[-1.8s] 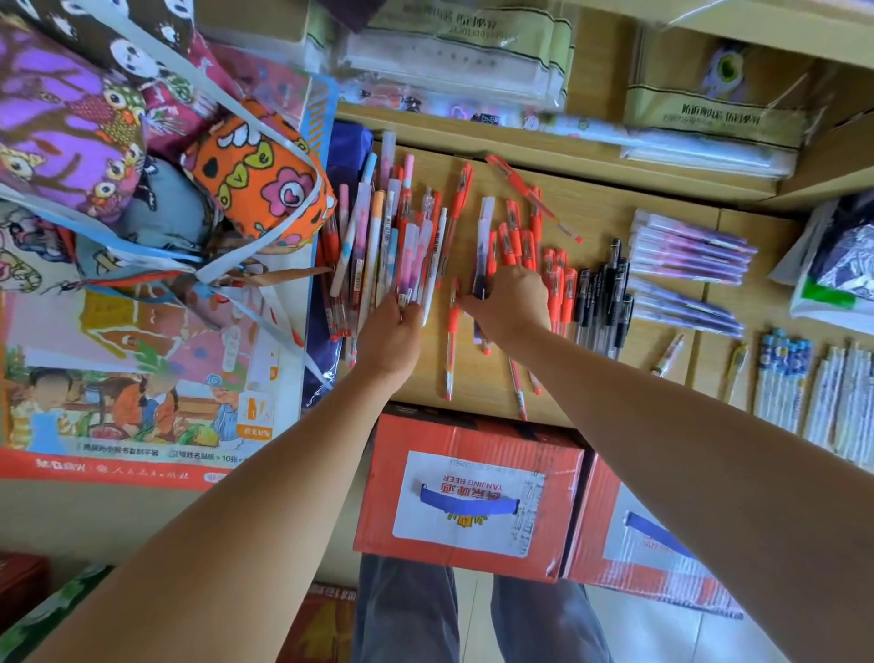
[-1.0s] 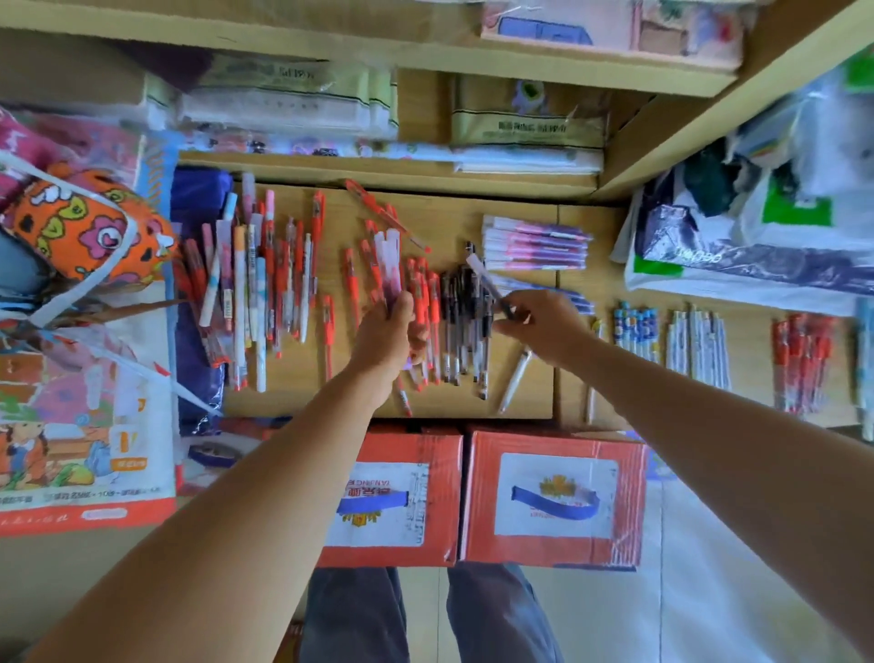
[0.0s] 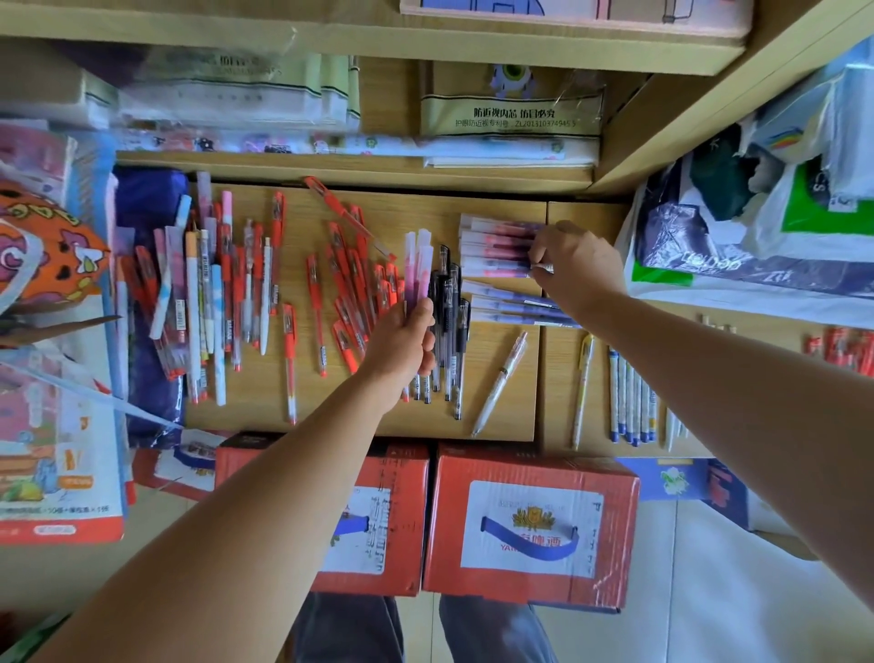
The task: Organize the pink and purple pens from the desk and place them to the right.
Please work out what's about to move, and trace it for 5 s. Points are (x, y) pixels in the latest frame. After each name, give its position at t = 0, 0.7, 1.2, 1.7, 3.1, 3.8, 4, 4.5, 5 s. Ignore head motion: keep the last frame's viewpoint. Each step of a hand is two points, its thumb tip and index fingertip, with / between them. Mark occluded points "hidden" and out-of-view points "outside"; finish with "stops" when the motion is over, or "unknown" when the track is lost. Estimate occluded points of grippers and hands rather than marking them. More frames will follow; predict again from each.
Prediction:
bunch of pink and purple pens: (417, 276) (425, 280) (427, 289) (491, 291) (504, 267) (517, 280) stops
purple pen with frosted cap: (516, 265) (510, 292) (509, 319) hidden (510, 308) stops
white pen with pink pattern: (500, 381) (500, 381) (500, 381) (500, 381) (500, 381) (500, 381) (500, 381) (499, 404) (501, 409)
bunch of black gel pens: (449, 328) (449, 328) (449, 328) (449, 328) (449, 328) (449, 328) (449, 328) (432, 324) (419, 335)
left hand: (427, 298)/(433, 321) (432, 302)/(438, 325) (432, 312)/(440, 334) (496, 328)/(500, 343) (459, 269)/(461, 252) (454, 293)/(453, 285) (468, 344)/(472, 344) (453, 374)/(452, 365) (431, 384)/(442, 360)
right hand: (539, 268)/(535, 261) (528, 289)/(528, 282) (529, 315)/(526, 306) (476, 315)/(480, 321) (523, 263)/(520, 250) (505, 295)/(503, 279) (504, 350)/(504, 344) (491, 383)/(497, 377) (506, 388)/(513, 379)

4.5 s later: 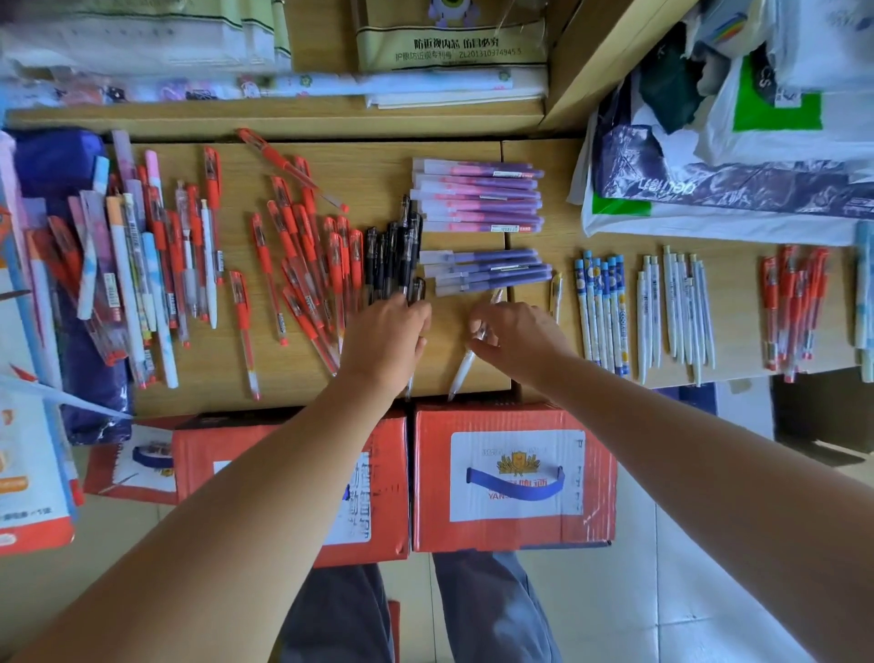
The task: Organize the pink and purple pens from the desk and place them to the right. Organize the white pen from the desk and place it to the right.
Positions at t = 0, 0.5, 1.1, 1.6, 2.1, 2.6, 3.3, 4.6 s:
white pen with pink pattern: (472, 349) (478, 351) (457, 331) (408, 334) (384, 321) stops
bunch of black gel pens: (395, 273) (372, 288) (363, 285) (352, 278) (339, 282) (361, 278) stops
bunch of red gel pens: (313, 271) (313, 271) (313, 271) (313, 271) (311, 269) (312, 265) (297, 263) (283, 261)
left hand: (423, 328)/(421, 320) (401, 341)/(409, 314) (385, 340)/(394, 312) (337, 334)/(348, 319) (285, 340)/(287, 306) (263, 310)/(268, 261) (174, 379)/(172, 330) (152, 328)/(156, 299)
right hand: (463, 333)/(469, 328) (478, 338)/(485, 328) (457, 334)/(465, 319) (402, 310)/(411, 305) (349, 272)/(374, 269) (311, 210)/(322, 214) (239, 308)/(220, 277) (215, 289)/(236, 282)

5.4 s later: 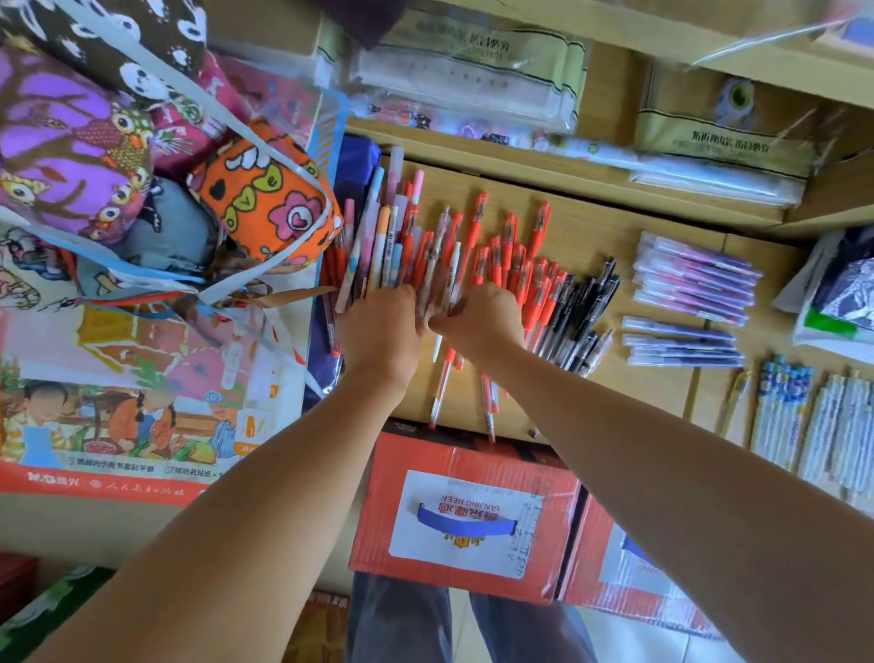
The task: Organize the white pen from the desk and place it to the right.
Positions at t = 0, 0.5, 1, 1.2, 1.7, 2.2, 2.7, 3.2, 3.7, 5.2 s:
slim white pen: (447, 298) (487, 290) (547, 284) (618, 296) (763, 405) (833, 431) outside outside hidden hidden
white pen with pink pattern: (432, 267) (446, 261) (498, 281) (581, 346) (720, 425) (773, 434) (830, 419) (832, 414) outside (852, 446)
left hand: (417, 309)/(410, 307) (443, 302)/(430, 313) (484, 328)/(484, 332) (562, 382)/(557, 383) (704, 452)/(706, 464) (760, 447)/(746, 465) (831, 442)/(821, 451) (837, 441)/(812, 439) (811, 440)/(806, 428) (838, 444)/(835, 397)
right hand: (433, 320)/(457, 327) (480, 310)/(488, 320) (538, 311)/(540, 313) (591, 320)/(608, 330) (736, 425)/(745, 437) (808, 481)/(807, 484) outside (850, 444)/(860, 446) outside (853, 439)/outside

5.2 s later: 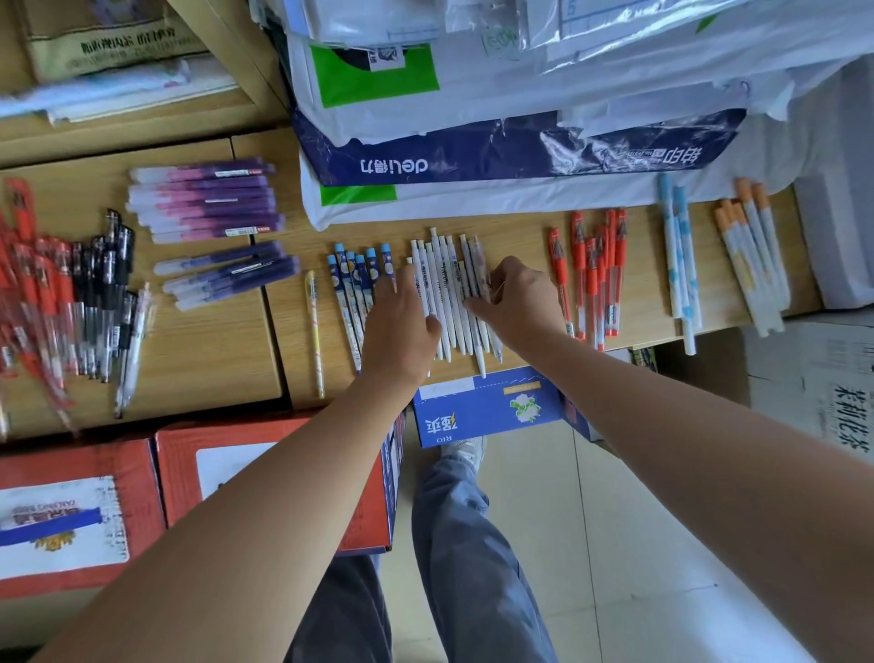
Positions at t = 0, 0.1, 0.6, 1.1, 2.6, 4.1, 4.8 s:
slim white pen: hidden hidden hidden (528, 294) (543, 290) stops
white pen with pink pattern: (475, 308) (476, 307) (479, 307) (521, 296) (538, 263) (360, 318) (337, 316)
slim yellow pen: (314, 334) (314, 334) (314, 334) (314, 334) (314, 334) (308, 317) (283, 325)
bunch of white pens: (445, 297) (445, 297) (447, 291) (464, 290) (480, 293) stops
bunch of blue patterned pens: (361, 303) (361, 303) (361, 303) (361, 303) (361, 303) (386, 284) (385, 299)
left hand: (429, 312)/(411, 265) (434, 312)/(418, 260) (446, 319)/(456, 257) (458, 313)/(479, 259) (455, 321)/(454, 266) (312, 339)/(299, 332) (267, 358)/(257, 347)
right hand: (468, 300)/(495, 290) (471, 301)/(492, 290) (471, 303)/(494, 289) (512, 293)/(531, 284) (526, 267)/(544, 274) (341, 331)/(358, 304) (315, 327)/(335, 302)

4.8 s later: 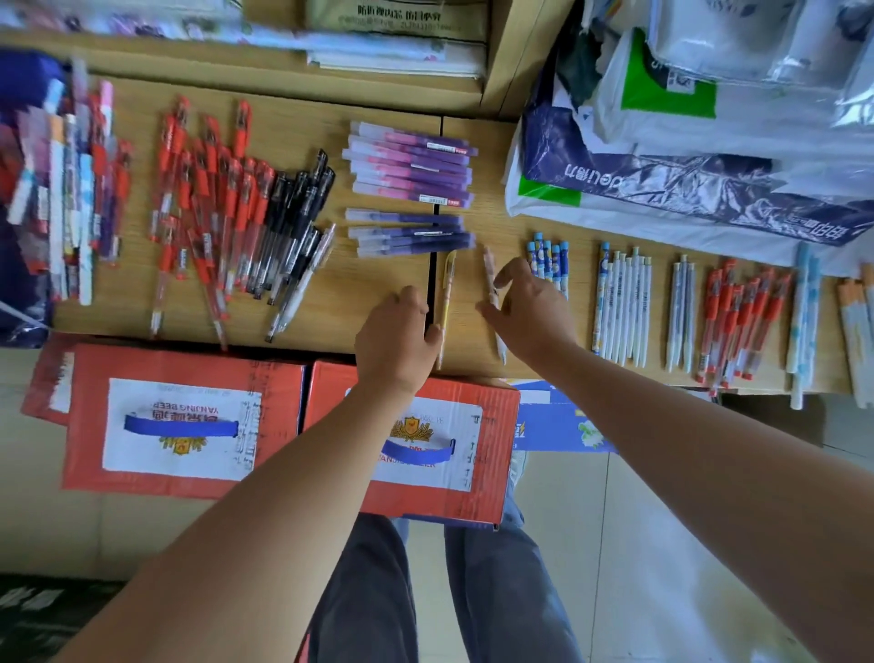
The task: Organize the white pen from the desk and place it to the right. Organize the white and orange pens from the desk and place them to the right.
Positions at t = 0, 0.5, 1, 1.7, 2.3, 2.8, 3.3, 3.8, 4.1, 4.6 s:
white pen with pink pattern: (306, 276) (306, 276) (308, 273) (471, 294) (485, 296) (485, 296) (485, 296) (485, 296) hidden hidden
bunch of black gel pens: (287, 230) (287, 230) (286, 224) (282, 230) (266, 204) (180, 183) outside stops
bunch of red gel pens: (218, 216) (218, 216) (218, 216) (218, 216) (218, 216) (213, 204) (210, 197) (199, 201) (183, 206) (191, 206)
left hand: (432, 317)/(421, 306) (279, 325)/(285, 307) (248, 317)/(273, 280) (378, 342)/(406, 294) (286, 299)/(293, 275) (185, 290)/(195, 258) (165, 282)/(151, 294) (146, 242)/(147, 246) (84, 278)/(79, 245) (97, 287)/(89, 244)
right hand: (480, 300)/(501, 282) (334, 295)/(340, 294) (299, 278)/(313, 298) (474, 322)/(484, 327) (336, 275)/(339, 247) (254, 258)/(247, 226) (197, 260)/(216, 237) (175, 235)/(200, 248) (176, 177)/(191, 193) (157, 225)/(139, 208)

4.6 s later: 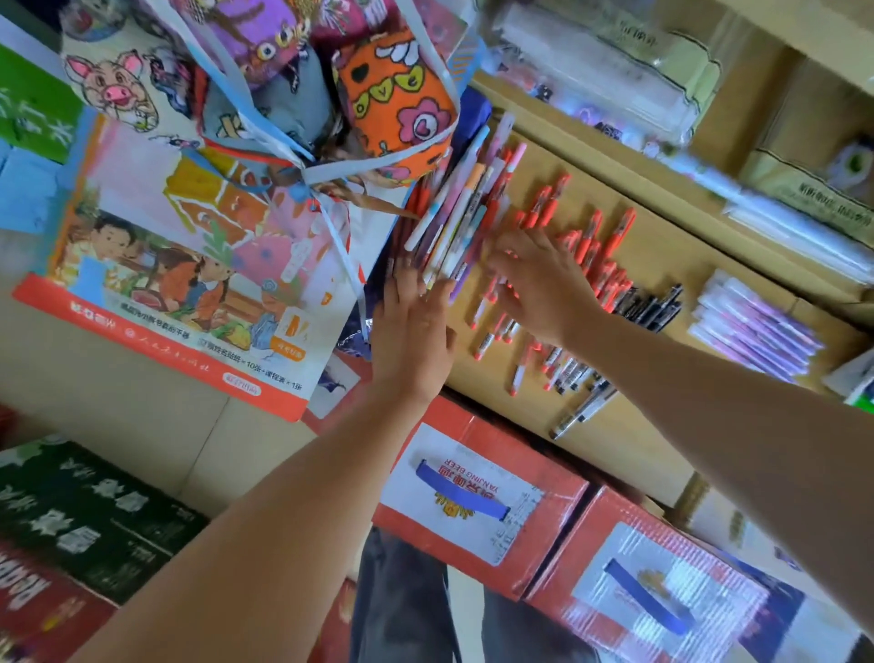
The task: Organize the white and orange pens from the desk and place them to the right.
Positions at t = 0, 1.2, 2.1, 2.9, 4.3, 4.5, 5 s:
white pen with orange cap: (452, 226) (452, 226) (452, 226) (452, 226) (476, 278) (468, 291) (562, 340)
white pen with light blue cap: (464, 243) (461, 261) (472, 262) (507, 264) (534, 294) (532, 309) (546, 375)
white pen with light blue cap: (447, 189) (447, 189) (447, 189) (467, 180) (540, 258) (534, 279) (565, 328)
left hand: (436, 327)/(444, 283) (431, 304)/(431, 288) (449, 302)/(443, 307) (445, 242)/(425, 240) (459, 316)/(446, 290) (454, 332)/(461, 347) (552, 367)/(546, 394)
right hand: (507, 291)/(495, 267) (501, 251)/(524, 215) (493, 232)/(498, 267) (514, 224)/(513, 244) (543, 255)/(542, 273) (540, 268)/(541, 284) (563, 333)/(566, 352)

